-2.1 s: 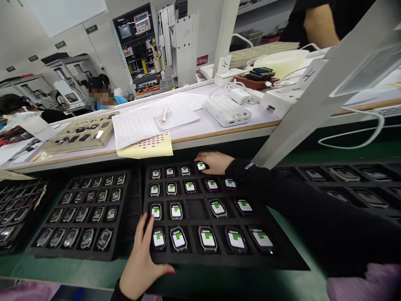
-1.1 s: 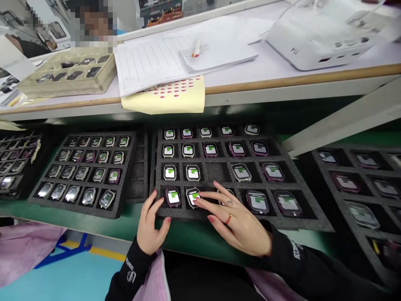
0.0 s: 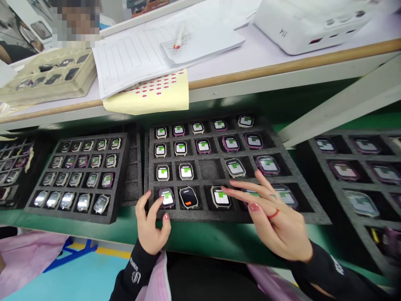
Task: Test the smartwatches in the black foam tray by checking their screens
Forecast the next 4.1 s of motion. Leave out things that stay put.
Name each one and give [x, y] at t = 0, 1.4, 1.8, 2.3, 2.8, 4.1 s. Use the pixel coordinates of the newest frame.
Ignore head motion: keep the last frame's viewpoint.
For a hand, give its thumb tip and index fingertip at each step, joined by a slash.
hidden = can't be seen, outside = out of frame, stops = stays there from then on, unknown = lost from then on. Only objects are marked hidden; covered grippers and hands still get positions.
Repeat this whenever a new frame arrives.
left hand: [162, 212]/[162, 198] [182, 216]/[188, 202] [177, 218]/[176, 210] [176, 219]/[175, 215] [179, 216]/[178, 216] [176, 218]/[184, 223]
right hand: [250, 202]/[229, 189] [246, 207]/[227, 196] [205, 213]/[187, 203] [202, 212]/[184, 200] [210, 207]/[192, 196] outside

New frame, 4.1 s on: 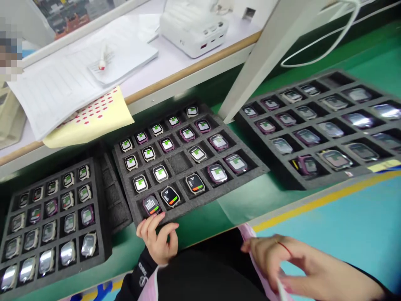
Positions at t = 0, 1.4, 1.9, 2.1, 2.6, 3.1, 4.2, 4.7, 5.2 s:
black foam tray of smartwatches: [172, 154] [170, 162] [166, 161] stops
left hand: [168, 224]/[175, 224] [124, 226]/[128, 220] [128, 228]/[113, 222] [143, 234]/[119, 233] [144, 234]/[125, 231] [145, 232]/[129, 229] [145, 233]/[132, 228] [147, 233]/[134, 228] [148, 234]/[140, 227]
right hand: [269, 285]/[272, 293] [244, 170]/[235, 155] [254, 171]/[249, 150] [241, 188]/[225, 175] [246, 186]/[226, 178] [263, 183]/[241, 175] [224, 160]/[202, 158] [201, 170]/[185, 171] [159, 195]/[150, 191]

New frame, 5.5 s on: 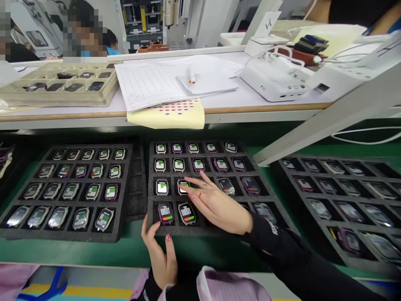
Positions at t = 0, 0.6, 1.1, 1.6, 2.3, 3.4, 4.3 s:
right hand: [190, 194]/[179, 191] [184, 192]/[176, 190] [190, 193]/[179, 189] [168, 194]/[155, 189] [170, 177]/[158, 180] [166, 168]/[155, 166] [172, 169]/[160, 169]

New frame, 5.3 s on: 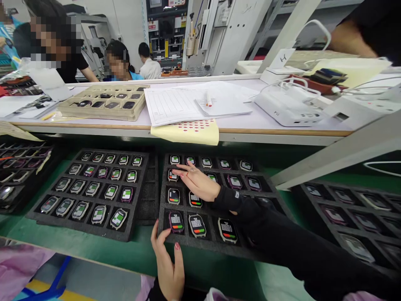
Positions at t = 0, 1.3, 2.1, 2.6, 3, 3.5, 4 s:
left hand: [171, 243]/[168, 230] [169, 240]/[166, 230] [171, 239]/[161, 227] [169, 237]/[162, 227] [165, 235]/[159, 230] [168, 235]/[161, 228] [168, 235]/[161, 228]
right hand: [180, 175]/[169, 174] [221, 179]/[207, 180] [246, 176]/[227, 177] [251, 183]/[233, 182] [279, 185]/[256, 181] [279, 185]/[258, 176] [264, 161]/[245, 159]

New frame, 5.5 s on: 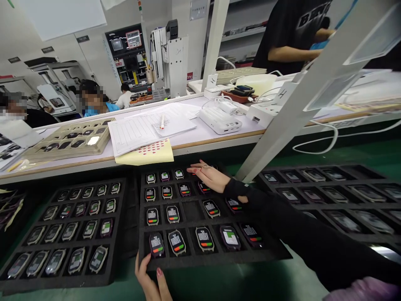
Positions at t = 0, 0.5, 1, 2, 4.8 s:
left hand: [153, 264]/[149, 256] [153, 265]/[151, 257] [153, 266]/[151, 257] [152, 267]/[152, 257] [163, 274]/[157, 259]
right hand: [194, 170]/[184, 172] [180, 175]/[173, 177] [171, 174]/[165, 177] [148, 185]/[147, 181] [237, 253]/[217, 231]

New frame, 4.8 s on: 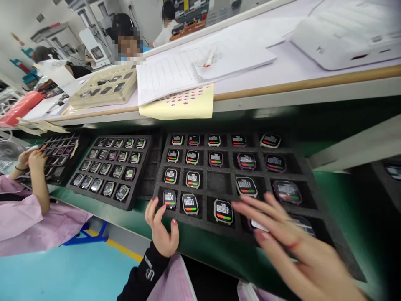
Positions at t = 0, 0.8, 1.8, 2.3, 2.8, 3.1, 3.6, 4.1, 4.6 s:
left hand: [169, 219]/[165, 207] [170, 213]/[172, 201] [174, 219]/[158, 203] [175, 218]/[159, 202] [176, 217]/[162, 201] [176, 217]/[161, 202] [177, 217]/[163, 202] [172, 218]/[161, 203] [173, 217]/[161, 201]
right hand: [260, 234]/[242, 207] [214, 226]/[198, 209] [253, 236]/[234, 214] [316, 253]/[292, 224] [288, 239]/[262, 213] [333, 249]/[302, 217] outside/[349, 239] [397, 244]/[344, 212] [326, 228]/[365, 194]

